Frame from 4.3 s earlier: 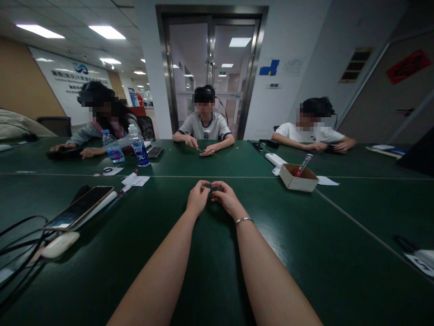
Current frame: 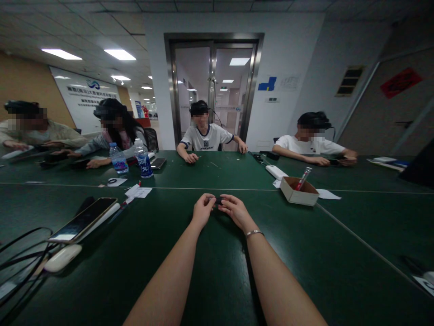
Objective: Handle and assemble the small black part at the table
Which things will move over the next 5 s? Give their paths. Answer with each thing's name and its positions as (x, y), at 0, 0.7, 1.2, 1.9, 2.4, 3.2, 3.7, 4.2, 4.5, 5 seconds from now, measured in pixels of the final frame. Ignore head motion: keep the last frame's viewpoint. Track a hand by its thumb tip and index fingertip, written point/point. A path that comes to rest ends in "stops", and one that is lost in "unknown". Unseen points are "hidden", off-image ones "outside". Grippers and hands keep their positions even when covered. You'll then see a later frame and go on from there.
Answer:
left hand: (216, 198)/(215, 198) (213, 197)/(211, 196) (212, 197)/(211, 199) (211, 196)/(209, 204) (210, 195)/(208, 207) (210, 195)/(207, 209) (208, 195)/(208, 209) (208, 195)/(208, 209) (210, 195)/(209, 208) (209, 193)/(211, 198)

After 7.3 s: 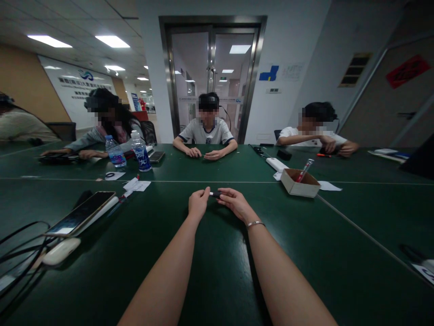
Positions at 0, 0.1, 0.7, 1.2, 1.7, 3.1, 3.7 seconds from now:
left hand: (209, 187)/(208, 200) (209, 187)/(208, 200) (214, 193)/(213, 191) stops

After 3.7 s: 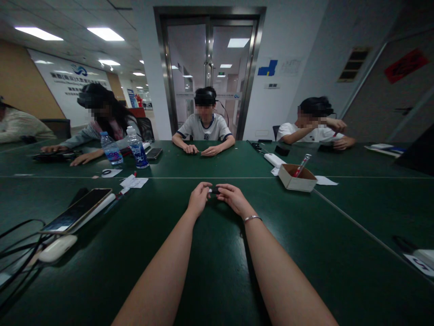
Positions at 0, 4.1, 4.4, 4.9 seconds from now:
small black part with silver metal end: (213, 190) (334, 256) (246, 207) (215, 196)
right hand: (218, 190)/(217, 186) (328, 265)/(315, 246) (242, 214)/(239, 209) (211, 200)/(211, 196)

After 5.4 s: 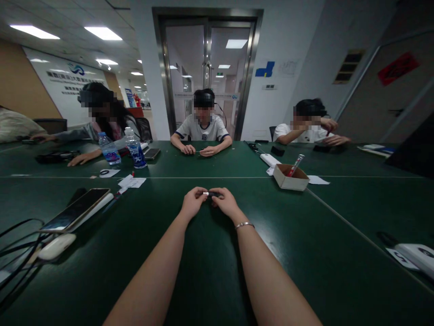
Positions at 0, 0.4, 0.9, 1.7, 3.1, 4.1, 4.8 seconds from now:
left hand: (207, 195)/(208, 193) (205, 191)/(206, 192) (204, 189)/(204, 191) (204, 188)/(203, 195) (203, 187)/(203, 196) (200, 187)/(202, 196) (204, 186)/(202, 193)

